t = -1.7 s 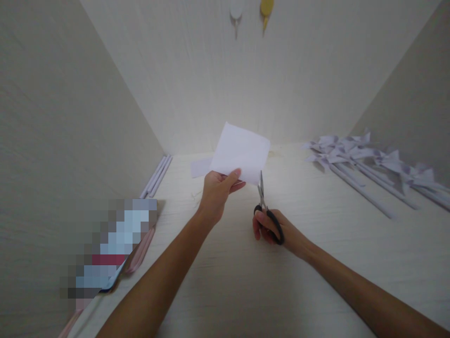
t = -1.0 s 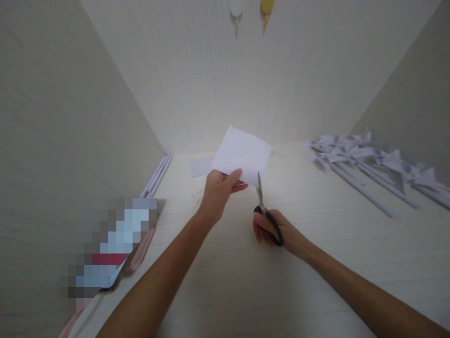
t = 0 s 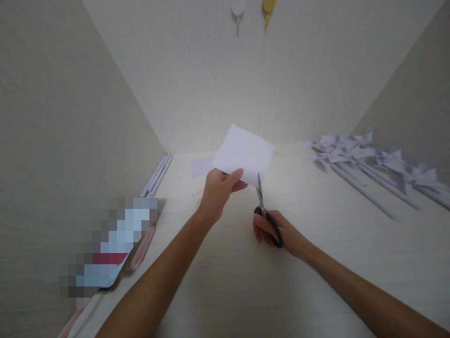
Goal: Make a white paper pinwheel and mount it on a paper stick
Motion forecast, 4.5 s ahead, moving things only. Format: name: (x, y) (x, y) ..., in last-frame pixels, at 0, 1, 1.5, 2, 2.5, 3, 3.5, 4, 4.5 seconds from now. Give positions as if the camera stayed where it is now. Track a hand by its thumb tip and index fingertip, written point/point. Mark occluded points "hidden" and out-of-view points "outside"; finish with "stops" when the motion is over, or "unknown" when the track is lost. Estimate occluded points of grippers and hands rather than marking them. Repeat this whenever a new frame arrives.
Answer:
white paper square: (244, 155) (245, 154) (245, 154) (244, 155) (243, 157) (247, 157) (254, 164) stops
left hand: (245, 170)/(246, 170) (246, 170)/(245, 169) (245, 170)/(245, 170) (246, 170)/(246, 169) (246, 170)/(245, 169) (248, 171)/(248, 169) (254, 177)/(254, 176) stops

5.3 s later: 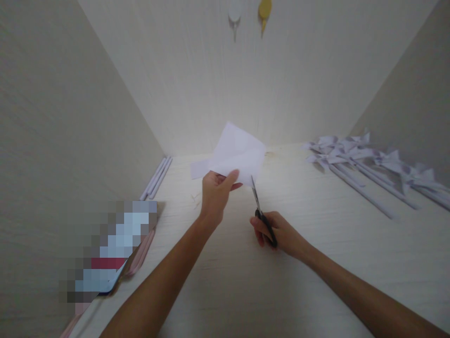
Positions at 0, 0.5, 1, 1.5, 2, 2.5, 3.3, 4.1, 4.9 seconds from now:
white paper square: (238, 154) (252, 174) (266, 175) (270, 171) (253, 167) (239, 155) (239, 159) stops
black-handled scissors: (259, 209) (292, 193) (302, 195) (305, 196) (295, 192) (264, 204) (262, 207) stops
left hand: (241, 170)/(237, 168) (244, 174)/(245, 174) (249, 173)/(247, 183) (264, 188)/(258, 185) (255, 182)/(252, 180) (240, 169)/(239, 162) stops
right hand: (249, 217)/(260, 242) (277, 191)/(268, 200) (273, 194)/(284, 201) (276, 193)/(286, 202) (272, 192)/(270, 203) (260, 212)/(262, 237) (256, 215)/(263, 239) stops

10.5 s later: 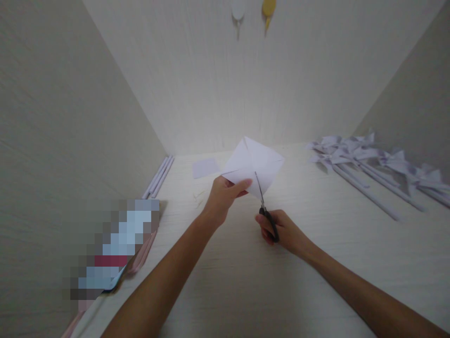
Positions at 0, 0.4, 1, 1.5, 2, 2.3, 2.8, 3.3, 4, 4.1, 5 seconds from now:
white paper square: (253, 167) (254, 166) (253, 167) (227, 158) (241, 184) (235, 189) (230, 190) (231, 191) (235, 190) stops
black-handled scissors: (263, 206) (263, 205) (264, 206) (266, 206) (278, 199) (269, 197) stops
left hand: (252, 179)/(252, 173) (252, 179)/(252, 173) (252, 180)/(252, 174) (233, 169)/(228, 162) (246, 197)/(245, 195) (247, 200)/(244, 198) (242, 198)/(235, 196) (243, 198)/(237, 196) (246, 199)/(240, 195) (245, 199)/(240, 197) (247, 201)/(246, 200)
right hand: (253, 214)/(267, 238) (253, 214)/(266, 237) (253, 214)/(267, 238) (253, 216)/(263, 236) (254, 203)/(251, 210) (249, 207)/(247, 216) (250, 207)/(249, 213) (247, 209)/(250, 217) (248, 205)/(250, 217) stops

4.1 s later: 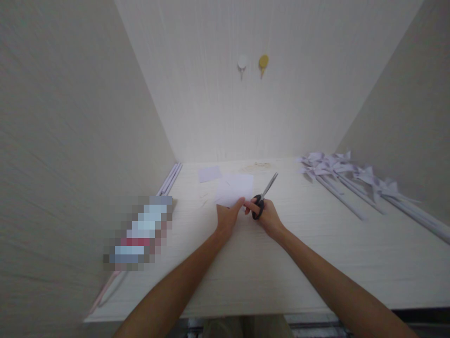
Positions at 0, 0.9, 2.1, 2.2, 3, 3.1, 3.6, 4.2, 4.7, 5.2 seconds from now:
white paper square: (235, 190) (235, 191) (213, 185) stops
black-handled scissors: (263, 195) (263, 195) (242, 215) stops
left hand: (243, 197)/(239, 196) (244, 198)/(243, 199) (223, 190)/(225, 191) stops
right hand: (245, 201)/(246, 211) (246, 201)/(248, 211) (239, 220)/(248, 239) (238, 221)/(248, 239) (237, 220)/(247, 238) stops

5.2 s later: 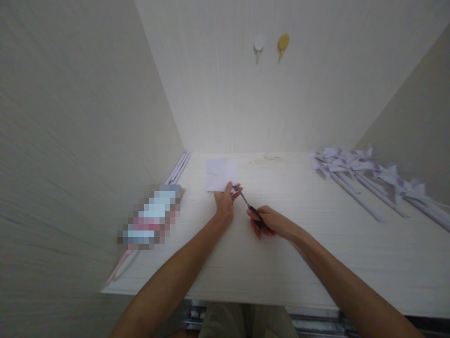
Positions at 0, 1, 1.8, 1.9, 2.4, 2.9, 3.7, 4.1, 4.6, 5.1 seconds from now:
white paper square: (222, 177) (220, 176) (254, 182) (254, 180) (246, 183) (238, 179) (242, 180) stops
black-handled scissors: (249, 206) (248, 208) (294, 184) (291, 184) (273, 188) stops
left hand: (232, 182)/(231, 182) (230, 181)/(230, 181) (253, 196)/(253, 192) (249, 191)/(248, 188) (256, 192)/(253, 195) (247, 186)/(244, 185) (251, 188)/(248, 186) stops
right hand: (245, 210)/(253, 228) (244, 215)/(257, 230) (271, 188)/(278, 192) (267, 190)/(275, 193) (252, 198)/(261, 201) (254, 198)/(261, 199) (255, 195)/(263, 199) (256, 195)/(262, 199) stops

